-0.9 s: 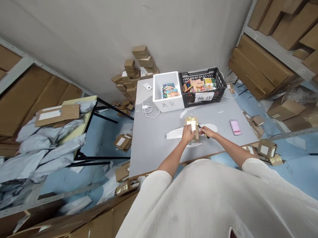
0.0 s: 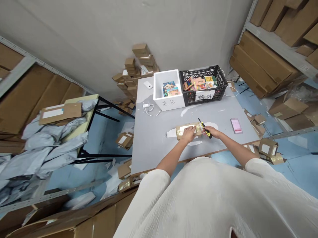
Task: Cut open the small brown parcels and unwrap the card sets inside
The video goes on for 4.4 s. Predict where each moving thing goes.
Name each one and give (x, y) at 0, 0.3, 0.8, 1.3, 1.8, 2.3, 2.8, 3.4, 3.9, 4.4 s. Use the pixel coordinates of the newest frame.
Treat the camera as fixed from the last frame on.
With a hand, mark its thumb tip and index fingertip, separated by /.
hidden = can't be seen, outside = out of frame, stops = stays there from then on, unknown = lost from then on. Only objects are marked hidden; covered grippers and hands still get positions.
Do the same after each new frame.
small brown cardboard parcel: (189, 131) (188, 130) (189, 131) (188, 131) (188, 130) (188, 130) (188, 130) (189, 131) (195, 131) (195, 128)
black and yellow utility knife: (206, 131) (208, 126) (204, 125) (210, 130) (208, 127) (208, 129) (212, 123) (207, 127) (209, 128) (211, 133)
left hand: (194, 135)/(196, 127) (194, 136)/(196, 129) (193, 136)/(196, 129) (194, 136)/(196, 129) (191, 129)/(193, 123) (192, 129)/(193, 123) (191, 129)/(192, 123) (184, 138)/(178, 129) (187, 133)/(182, 127) (190, 138)/(186, 130)
right hand: (204, 127)/(203, 129) (208, 127)/(209, 128) (203, 126)/(205, 126) (209, 131)/(212, 132) (208, 128)/(208, 129) (208, 131)/(205, 127) (213, 126)/(212, 122) (207, 130)/(207, 128) (206, 125)/(207, 125) (207, 129)/(209, 130)

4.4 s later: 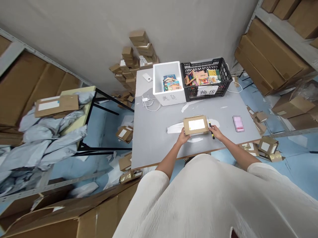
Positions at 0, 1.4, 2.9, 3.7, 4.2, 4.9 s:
black and yellow utility knife: (212, 130) (198, 123) (217, 122) (216, 125) (214, 127) (215, 124)
left hand: (190, 136)/(186, 126) (187, 137)/(190, 128) (188, 133)/(189, 128) (200, 134)/(201, 128) (198, 134)/(199, 127) (199, 132)/(199, 124)
right hand: (208, 127)/(210, 128) (194, 126)/(195, 125) (217, 123)/(219, 124) (218, 126)/(217, 127) (213, 129)/(216, 131) (216, 126)/(216, 128)

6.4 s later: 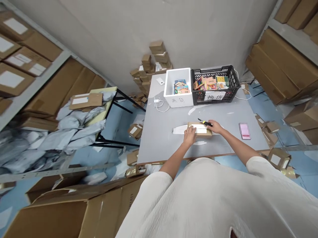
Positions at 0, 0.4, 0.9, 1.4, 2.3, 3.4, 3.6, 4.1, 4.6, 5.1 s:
small brown cardboard parcel: (200, 129) (196, 130) stops
black and yellow utility knife: (206, 123) (206, 128) (211, 126) (213, 129) (210, 128) (211, 131) (211, 132) (208, 130) (209, 129) (216, 123)
left hand: (196, 136)/(195, 128) (191, 129)/(189, 127) (202, 134)/(199, 123) (200, 137)/(201, 128) (200, 138)/(203, 131) (196, 131)/(198, 125) stops
right hand: (207, 126)/(206, 124) (205, 131)/(206, 129) (209, 128)/(210, 128) (214, 129)/(214, 130) (211, 128)/(211, 128) (214, 132)/(211, 130) (214, 133)/(211, 130) (211, 132)/(208, 129) (211, 131)/(209, 128) (218, 126)/(217, 122)

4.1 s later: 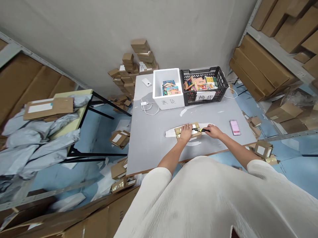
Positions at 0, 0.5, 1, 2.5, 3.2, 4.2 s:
black and yellow utility knife: (204, 130) (204, 129) (210, 122) (218, 129) stops
left hand: (189, 131)/(192, 124) (188, 131)/(191, 125) (189, 132)/(191, 125) (183, 136)/(176, 128) (183, 137)/(182, 132) (184, 142)/(184, 135)
right hand: (206, 132)/(202, 129) (205, 131)/(202, 128) (211, 125)/(210, 122) (201, 129)/(197, 121) (198, 121)/(195, 119) (196, 129)/(194, 119)

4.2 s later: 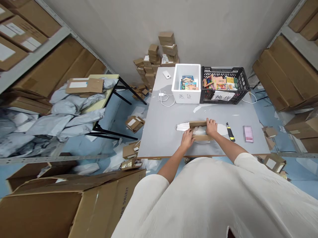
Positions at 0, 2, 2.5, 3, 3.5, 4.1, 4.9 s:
white translucent wrapping: (200, 132) hidden (205, 113) (227, 118) (222, 127) (227, 127) (227, 127)
teal card set: hidden hidden (207, 116) (227, 119) (223, 127) hidden hidden
left hand: (194, 138)/(194, 132) (196, 139)/(193, 123) (195, 138)/(192, 122) (193, 138)/(191, 123) (193, 138)/(191, 122) (194, 138)/(192, 122) (195, 134)/(193, 118)

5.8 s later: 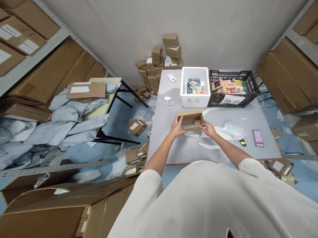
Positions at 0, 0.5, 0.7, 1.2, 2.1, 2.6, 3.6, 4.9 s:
white translucent wrapping: (234, 130) (234, 130) (234, 130) (227, 128) (225, 129) (224, 133) (221, 129) (190, 115)
left hand: (185, 131)/(183, 116) (188, 132)/(184, 120) (195, 129)/(194, 119) (219, 133)/(221, 127) (226, 140)/(225, 134) (227, 141)/(226, 137) (226, 136)/(226, 135) (192, 124)/(194, 121)
right hand: (201, 127)/(200, 126) (200, 129)/(198, 125) (206, 127)/(205, 123) (233, 133)/(234, 129) (231, 137)/(227, 136) (236, 133)/(232, 130) (235, 132)/(235, 132) (197, 123)/(192, 120)

